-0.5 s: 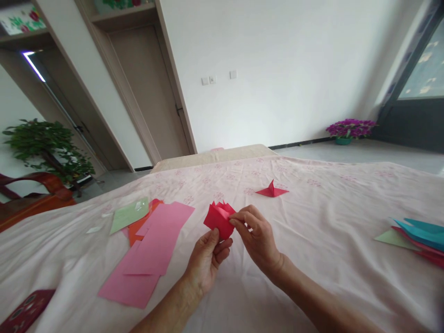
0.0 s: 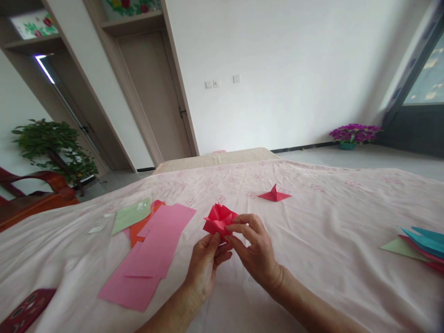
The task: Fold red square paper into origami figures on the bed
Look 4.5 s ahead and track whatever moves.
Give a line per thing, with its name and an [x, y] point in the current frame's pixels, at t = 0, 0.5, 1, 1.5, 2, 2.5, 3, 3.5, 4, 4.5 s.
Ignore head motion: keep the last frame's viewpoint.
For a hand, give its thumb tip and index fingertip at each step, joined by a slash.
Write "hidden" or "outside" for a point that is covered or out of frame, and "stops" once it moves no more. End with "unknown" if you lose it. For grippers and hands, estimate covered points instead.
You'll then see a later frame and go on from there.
red origami paper with layered flaps: [219, 220] [220, 222] [220, 224] [218, 226] [217, 227] [217, 227] [217, 229] [214, 228] [216, 229] [219, 230]
right hand: [230, 233]/[227, 229] [229, 235]/[230, 235] [230, 233]/[230, 236] [230, 235]/[225, 239] [228, 235]/[223, 235] [229, 235]/[226, 235] [228, 234]/[225, 239] [230, 230]/[229, 234] [229, 228]/[224, 231] [227, 229]/[230, 235]

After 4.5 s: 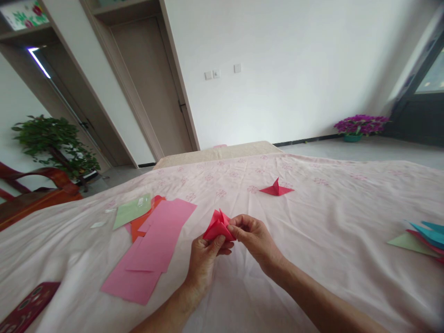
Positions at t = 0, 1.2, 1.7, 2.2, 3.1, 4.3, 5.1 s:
left hand: [225, 233]/[228, 233] [225, 232]/[227, 239] [219, 228]/[221, 231] [223, 232]/[224, 234] [227, 234]/[229, 227] [225, 237]/[220, 227] [220, 228]/[222, 225]
right hand: [227, 225]/[231, 231] [230, 232]/[228, 236] [227, 236]/[227, 233] [228, 233]/[230, 238] [230, 226]/[233, 232] [234, 233]/[233, 218] [225, 239]/[230, 218]

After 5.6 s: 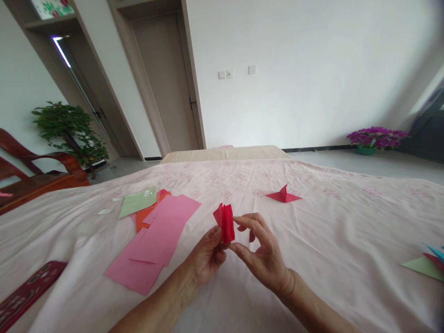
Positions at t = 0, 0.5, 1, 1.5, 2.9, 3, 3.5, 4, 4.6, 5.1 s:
red origami paper with layered flaps: [225, 223] [229, 225] [228, 223] [232, 223] [230, 220] [231, 219] [231, 224] [235, 225] [231, 225] [228, 220]
right hand: [232, 245]/[234, 220] [238, 239]/[236, 221] [238, 236]/[237, 226] [235, 236]/[238, 229] [238, 233]/[241, 221] [240, 230]/[242, 214] [244, 229]/[238, 210] [243, 233]/[235, 212] [240, 224]/[241, 213] [245, 233]/[234, 225]

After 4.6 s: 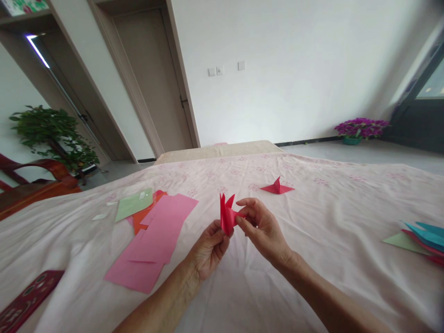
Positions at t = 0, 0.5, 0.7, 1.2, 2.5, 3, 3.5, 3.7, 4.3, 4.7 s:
red origami paper with layered flaps: [228, 217] [225, 213] [224, 211] [224, 209] [221, 210] [221, 211] [224, 212] [223, 212] [228, 213] [228, 213]
left hand: [227, 230]/[224, 223] [225, 227]/[222, 221] [225, 226]/[221, 222] [227, 225]/[220, 225] [228, 226]/[221, 224] [226, 224]/[219, 223] [227, 223]/[220, 204] stops
right hand: [236, 216]/[237, 206] [241, 223]/[230, 217] [236, 223]/[230, 215] [237, 216]/[239, 214] [237, 219]/[236, 215] [235, 221]/[233, 210] [238, 224]/[231, 208] [239, 224]/[231, 210] [243, 219]/[235, 199] [244, 222]/[236, 213]

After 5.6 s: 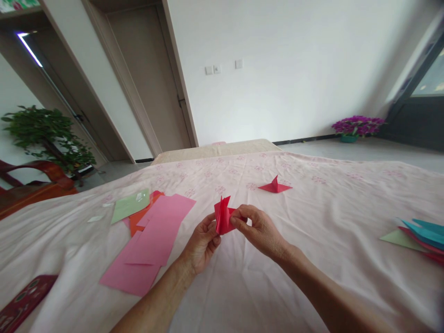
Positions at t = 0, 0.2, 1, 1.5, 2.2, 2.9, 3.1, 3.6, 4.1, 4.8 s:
left hand: [223, 226]/[221, 212] [223, 226]/[222, 213] [224, 225]/[220, 214] [225, 227]/[224, 221] [224, 226]/[224, 218] [223, 226]/[226, 226] [223, 227]/[225, 229] [225, 231]/[226, 233] [227, 230]/[229, 231] [228, 228]/[230, 230]
right hand: [233, 218]/[234, 227] [234, 220]/[233, 225] [230, 224]/[225, 222] [230, 226]/[222, 223] [233, 218]/[240, 219] [226, 221]/[221, 223] [226, 221]/[223, 226] [230, 217]/[227, 224] [234, 215]/[229, 220] [234, 215]/[229, 218]

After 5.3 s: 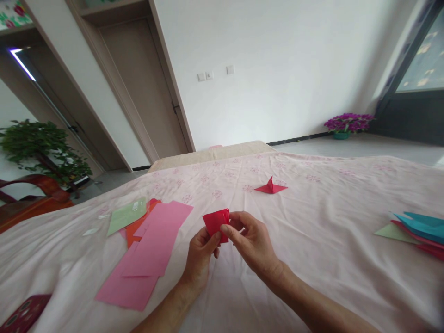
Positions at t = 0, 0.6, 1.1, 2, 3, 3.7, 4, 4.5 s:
left hand: [221, 230]/[224, 228] [223, 233]/[225, 233] [223, 240]/[228, 229] [220, 228]/[225, 225] [215, 225]/[222, 224] [218, 227]/[225, 230] [213, 222]/[216, 224] [220, 228]/[222, 229]
right hand: [224, 225]/[224, 220] [228, 220]/[225, 224] [234, 213]/[227, 212] [228, 219]/[228, 207] [233, 228]/[227, 212] [246, 237]/[221, 218] [241, 230]/[227, 219] [236, 223]/[232, 225]

